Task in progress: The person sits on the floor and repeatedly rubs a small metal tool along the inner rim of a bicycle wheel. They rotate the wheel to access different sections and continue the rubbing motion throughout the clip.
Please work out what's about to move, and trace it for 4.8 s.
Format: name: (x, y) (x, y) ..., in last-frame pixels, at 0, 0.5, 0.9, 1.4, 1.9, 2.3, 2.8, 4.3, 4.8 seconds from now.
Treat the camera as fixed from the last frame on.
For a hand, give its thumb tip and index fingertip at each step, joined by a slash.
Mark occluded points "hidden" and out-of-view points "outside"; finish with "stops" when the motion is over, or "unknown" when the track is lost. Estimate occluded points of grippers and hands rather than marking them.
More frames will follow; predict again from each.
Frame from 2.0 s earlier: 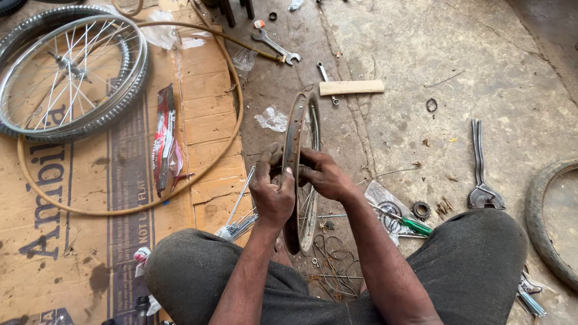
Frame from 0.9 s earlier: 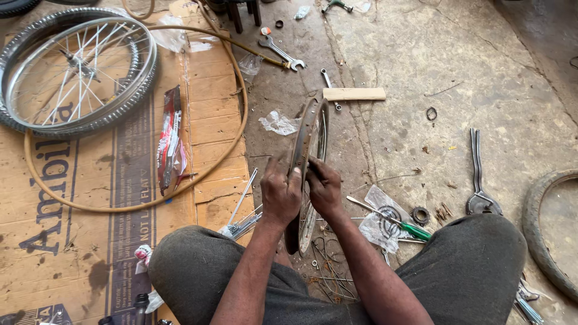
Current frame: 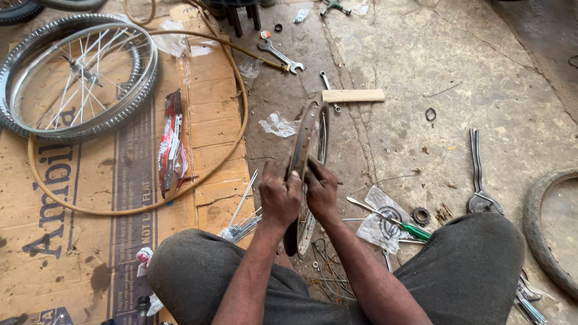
left hand: (292, 171)/(293, 161) (294, 172)/(293, 160) (292, 172)/(294, 173) (292, 174)/(295, 165) (291, 170)/(289, 160) (290, 176)/(292, 168) (295, 167)/(291, 155) (286, 159)/(291, 158) (290, 161)/(290, 157)
right hand: (306, 166)/(304, 155) (309, 165)/(305, 158) (305, 176)/(297, 160) (300, 174)/(292, 163) (300, 176)/(301, 154) (299, 174)/(291, 166) (302, 177)/(302, 170) (299, 179)/(299, 169) (306, 163)/(296, 166)

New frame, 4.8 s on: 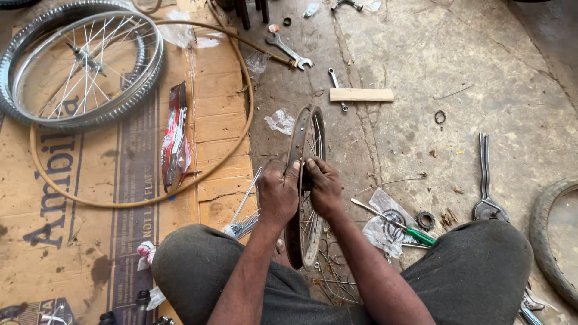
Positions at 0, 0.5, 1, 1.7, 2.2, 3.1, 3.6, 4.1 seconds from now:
small rusty bicycle wheel: (305, 185) (304, 186) (309, 190) (310, 189) (310, 189) (305, 188) (307, 188) (318, 163)
small metal tool: hidden (308, 169) hidden hidden hidden (312, 166) (315, 174) (325, 169)
left hand: (295, 160)/(294, 155) (295, 164)/(298, 162) (303, 165)/(304, 156) (304, 165)/(304, 155) (304, 169)/(309, 173) (292, 168)/(297, 174) (314, 178)/(301, 160) (314, 181)/(304, 154)
right hand: (310, 161)/(299, 164) (299, 167)/(306, 166) (309, 180)/(306, 170) (302, 178)/(299, 166) (308, 186)/(311, 177) (315, 167)/(311, 166) (308, 176)/(303, 170) (311, 170)/(310, 160)

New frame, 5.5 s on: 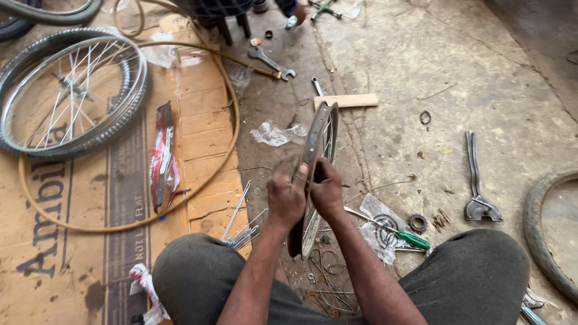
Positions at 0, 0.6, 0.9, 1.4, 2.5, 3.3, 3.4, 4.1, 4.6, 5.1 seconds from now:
small rusty bicycle wheel: (313, 179) (310, 181) (315, 184) (318, 185) (332, 187) (332, 204) stops
left hand: (303, 164)/(305, 156) (297, 166)/(300, 156) (306, 176)/(307, 164) (314, 173)/(316, 164) (330, 171)/(330, 162) (323, 171)/(323, 163) (320, 172)/(322, 169) (330, 181)/(332, 180) (330, 179)/(329, 172) (326, 177)/(328, 173)
right hand: (302, 175)/(307, 171) (305, 193)/(307, 192) (309, 188)/(306, 182) (318, 187)/(311, 178) (339, 187)/(333, 176) (319, 194)/(313, 185) (315, 190)/(314, 180) (330, 177)/(336, 191) (334, 196)/(330, 190) (324, 194)/(329, 194)

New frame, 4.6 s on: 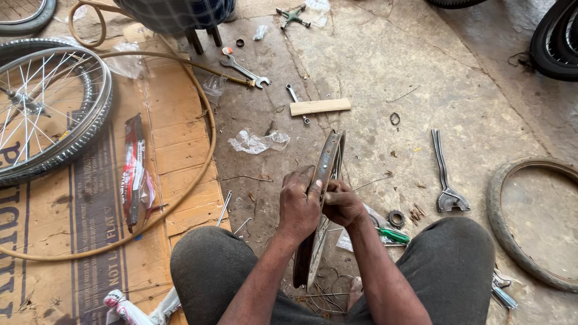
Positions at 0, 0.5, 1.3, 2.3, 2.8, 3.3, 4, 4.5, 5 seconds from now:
small rusty bicycle wheel: (319, 208) (317, 206) (317, 205) (316, 205) (321, 197) (323, 196) (323, 193) (320, 191) (324, 193)
left hand: (316, 180)/(314, 172) (312, 178)/(313, 174) (309, 179)/(312, 169) (308, 177)/(314, 173) (315, 176)/(316, 168) (318, 179)/(324, 178) (317, 175)/(321, 172) (309, 169)/(309, 161) (322, 177)/(324, 173)
right hand: (321, 196)/(317, 190) (310, 194)/(315, 194) (307, 197)/(300, 187) (310, 196)/(302, 186) (309, 183)/(313, 182) (316, 189)/(322, 191) (314, 185)/(316, 182) (319, 185)/(314, 178) (321, 178)/(311, 173)

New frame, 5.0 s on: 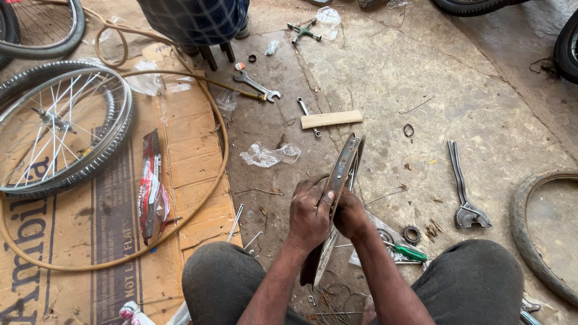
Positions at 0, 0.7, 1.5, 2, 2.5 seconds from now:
left hand: (329, 193)/(331, 188) (318, 192)/(318, 182) (327, 196)/(325, 186) (327, 196)/(327, 186) (303, 188)/(309, 184)
right hand: (329, 193)/(319, 188) (320, 207)/(322, 196) (339, 211)/(328, 194) (325, 209)/(321, 200) (316, 195)/(323, 200)

